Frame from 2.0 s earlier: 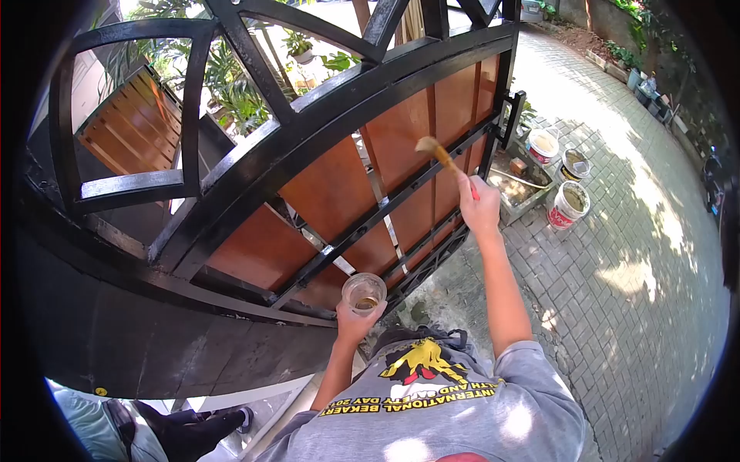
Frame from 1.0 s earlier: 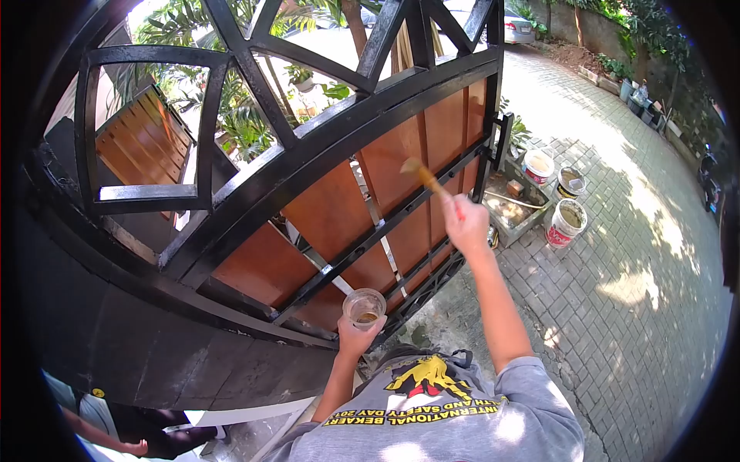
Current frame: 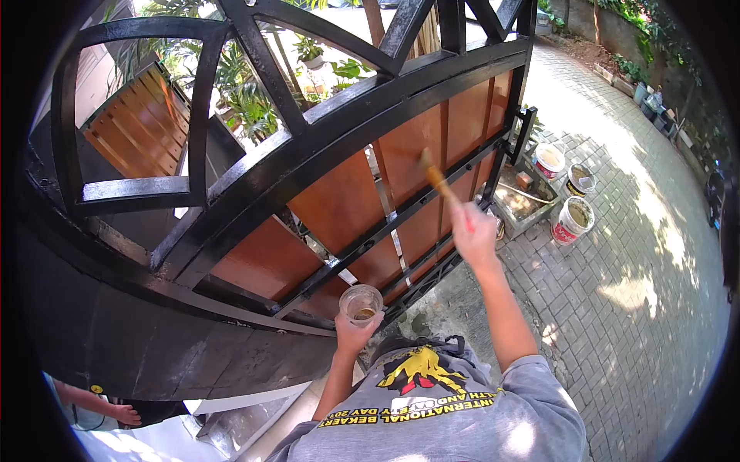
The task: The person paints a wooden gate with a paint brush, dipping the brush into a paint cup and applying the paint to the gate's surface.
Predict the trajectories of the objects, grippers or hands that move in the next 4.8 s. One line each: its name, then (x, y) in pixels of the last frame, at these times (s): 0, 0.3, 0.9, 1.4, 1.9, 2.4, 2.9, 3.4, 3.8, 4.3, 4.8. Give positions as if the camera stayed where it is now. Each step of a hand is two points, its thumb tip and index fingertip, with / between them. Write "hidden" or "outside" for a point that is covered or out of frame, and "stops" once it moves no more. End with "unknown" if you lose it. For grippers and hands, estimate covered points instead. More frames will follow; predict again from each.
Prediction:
paint brush with red-tipped wooden handle: (445, 191) (463, 175) (475, 173) (424, 190) (472, 161) (452, 177) (434, 198) (397, 295) (371, 300) (359, 300) (361, 303)
clear plastic paint cup: (361, 306) (351, 308) (382, 296) (369, 305) (368, 305) (380, 298) (367, 302) (355, 296) (355, 303) (342, 308) (342, 305)
left hand: (381, 315)/(365, 298) (373, 317)/(356, 302) (399, 307)/(386, 288) (389, 315)/(374, 297) (387, 315)/(372, 297) (398, 309)/(385, 291) (386, 314)/(370, 294) (375, 302)/(347, 278) (372, 307)/(345, 285) (359, 309)/(330, 289) (360, 306)/(316, 285)
right hand: (451, 206)/(458, 218) (473, 188)/(473, 204) (485, 184)/(483, 200) (435, 204)/(427, 226) (483, 173)/(475, 192) (467, 186)/(459, 207) (442, 210)/(448, 224) (407, 289)/(422, 297) (369, 301)/(388, 305) (358, 298)/(373, 304) (359, 298)/(374, 309)

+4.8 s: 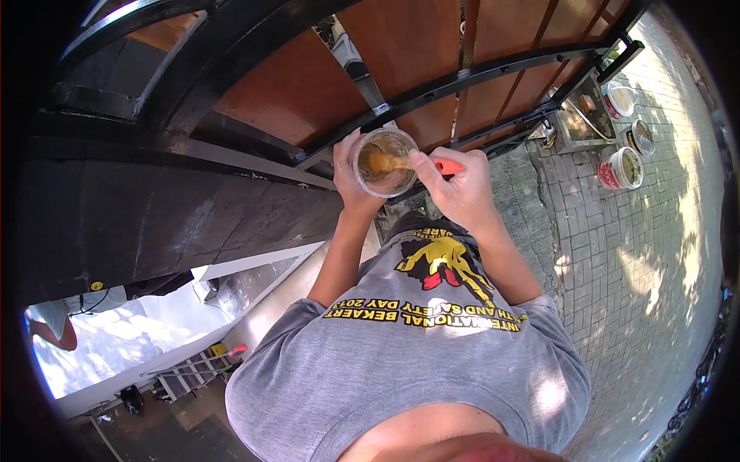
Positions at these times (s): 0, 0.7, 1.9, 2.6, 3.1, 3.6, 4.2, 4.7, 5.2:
paint brush with red-tipped wooden handle: (414, 164) (570, 39) (575, 31) (570, 32) (565, 30) (513, 30) (573, 40) (571, 49) (512, 48)
clear plastic paint cup: (385, 163) (389, 163) (386, 160) (387, 161) (382, 167) (389, 166) (423, 160) (433, 158) (420, 159)
left hand: (406, 168)/(356, 132) (413, 169)/(370, 132) (414, 167)/(376, 131) (413, 168)/(378, 134) (410, 174)/(373, 141) (416, 173)/(382, 140) (448, 174)/(420, 132) (455, 174)/(429, 129) (443, 174)/(415, 133)
right hand: (414, 157)/(429, 175) (589, 64)/(570, 69) (589, 55)/(569, 63) (585, 51)/(562, 56) (580, 51)/(554, 47) (532, 55)/(511, 75) (585, 64)/(565, 73) (583, 73)/(561, 84) (514, 78)/(524, 90)

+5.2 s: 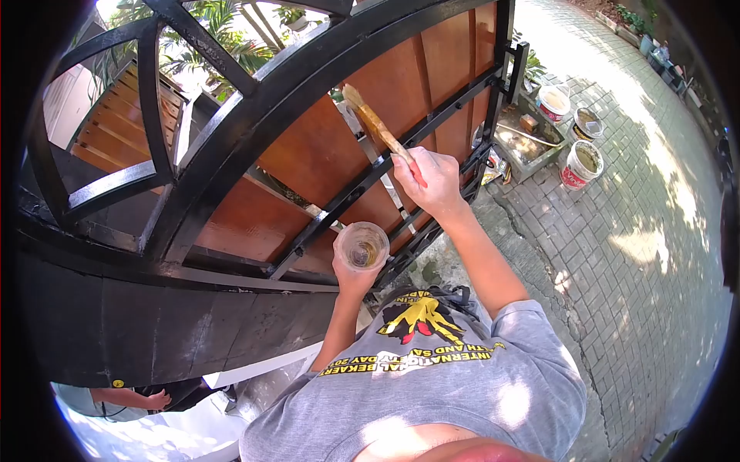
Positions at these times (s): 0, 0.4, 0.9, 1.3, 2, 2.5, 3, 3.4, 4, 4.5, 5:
paint brush with red-tipped wooden handle: (385, 135) (398, 117) (411, 112) (424, 127) (418, 113) (420, 103) (438, 99) (440, 102) (436, 97) (442, 92) (452, 94)
right hand: (395, 159)/(408, 164) (405, 141)/(416, 147) (422, 132)/(432, 142) (445, 139)/(444, 164) (438, 123)/(433, 134) (443, 112)/(440, 133) (457, 114)/(456, 133) (461, 114)/(457, 134) (455, 111)/(453, 136) (460, 103)/(458, 127) (469, 111)/(466, 133)

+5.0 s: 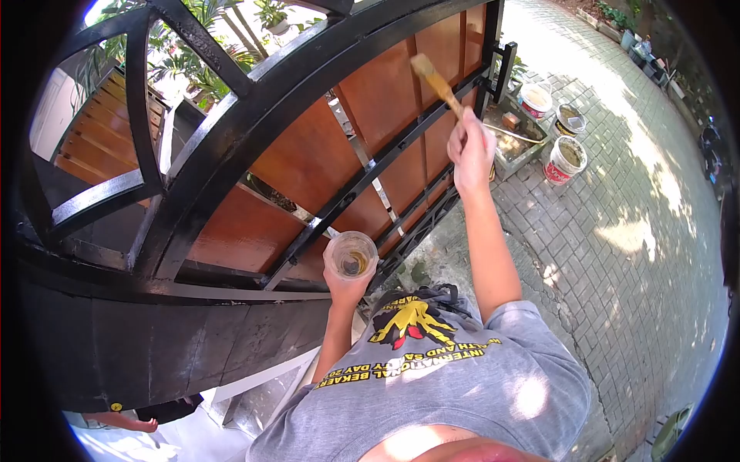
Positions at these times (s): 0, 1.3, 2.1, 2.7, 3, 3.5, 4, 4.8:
paint brush with red-tipped wooden handle: (447, 96) (416, 133) (435, 97) (429, 87) (435, 79) (448, 58) (396, 119) (371, 144)
clear plastic paint cup: (353, 256) (348, 256) (345, 260) (333, 266) (331, 269) (335, 264) (341, 260) (340, 267)
left hand: (376, 260)/(342, 238) (371, 260)/(338, 238) (369, 261)/(335, 241) (357, 267)/(323, 248) (356, 270)/(321, 252) (359, 265)/(326, 246) (365, 262)/(331, 242) (363, 268)/(329, 249)
right hand: (464, 113)/(461, 135) (428, 137)/(425, 158) (442, 104)/(446, 121) (443, 96)/(446, 116) (440, 88)/(443, 105) (473, 66)/(467, 94) (407, 132)/(415, 144) (371, 162)/(394, 171)

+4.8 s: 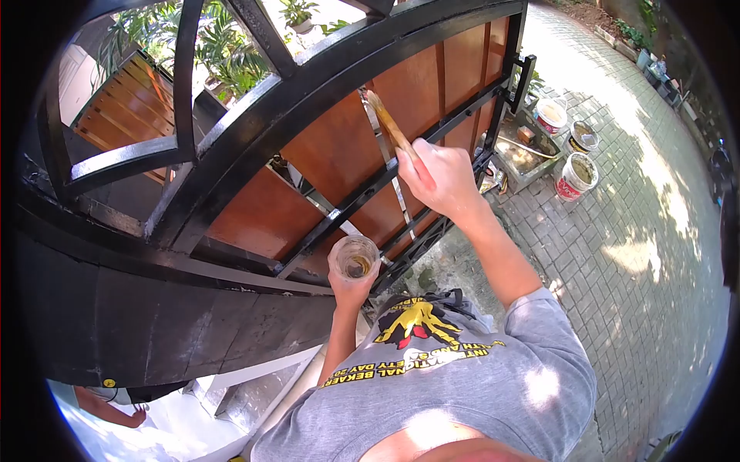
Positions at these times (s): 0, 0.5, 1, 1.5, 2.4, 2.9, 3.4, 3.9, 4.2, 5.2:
paint brush with red-tipped wooden handle: (400, 139) (388, 126) (388, 130) (392, 127) (374, 123) (395, 150) (399, 168) (388, 167) (384, 152) (466, 96)
clear plastic paint cup: (355, 260) (354, 260) (357, 260) (359, 259) (356, 260) (358, 256) (356, 253) (354, 258) (352, 258) (370, 245)
left hand: (378, 263)/(346, 241) (379, 264)/(345, 243) (380, 264)/(347, 242) (381, 264)/(349, 241) (379, 265)/(346, 244) (380, 260)/(348, 239) (380, 258)/(346, 236) (375, 263)/(342, 243) (376, 262)/(343, 243) (393, 250)/(362, 227)
right hand: (399, 156)/(420, 166) (383, 139)/(404, 155) (386, 143)/(402, 150) (380, 144)/(385, 138) (355, 142)/(374, 140) (383, 169)/(392, 175) (392, 181)/(400, 188) (376, 184)/(388, 187) (374, 167)/(389, 169) (469, 99)/(463, 107)

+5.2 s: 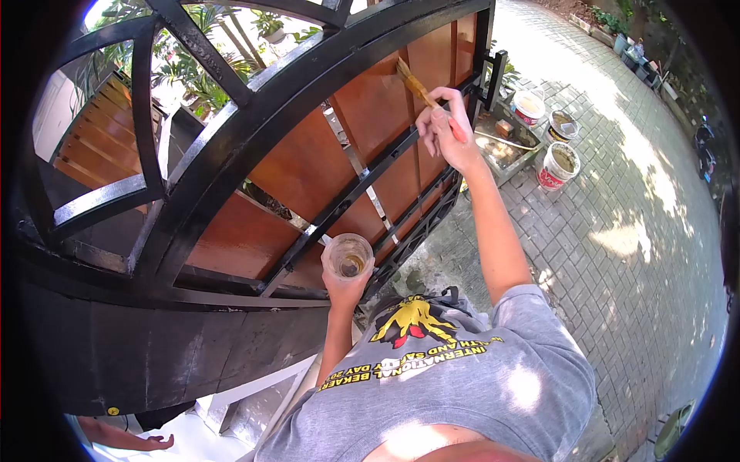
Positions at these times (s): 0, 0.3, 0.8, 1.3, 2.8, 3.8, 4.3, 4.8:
paint brush with red-tipped wooden handle: (431, 102) (442, 85) (435, 94) (442, 105) (418, 238) (382, 260) (438, 237) (508, 219)
clear plastic paint cup: (348, 258) (351, 259) (372, 256) (387, 252) (362, 246) (367, 258) (407, 241) (467, 213)
left hand: (372, 261)/(339, 241) (374, 264)/(341, 243) (395, 262)/(367, 236) (408, 263)/(382, 233) (383, 255)/(340, 229) (384, 267)/(343, 238) (420, 252)/(390, 213) (475, 229)/(465, 186)
right hand: (434, 105)/(429, 113) (459, 81)/(454, 87) (447, 86)/(444, 95) (449, 97)/(447, 105) (433, 239)/(437, 226) (385, 272)/(387, 263) (458, 225)/(447, 228) (539, 223)/(524, 220)

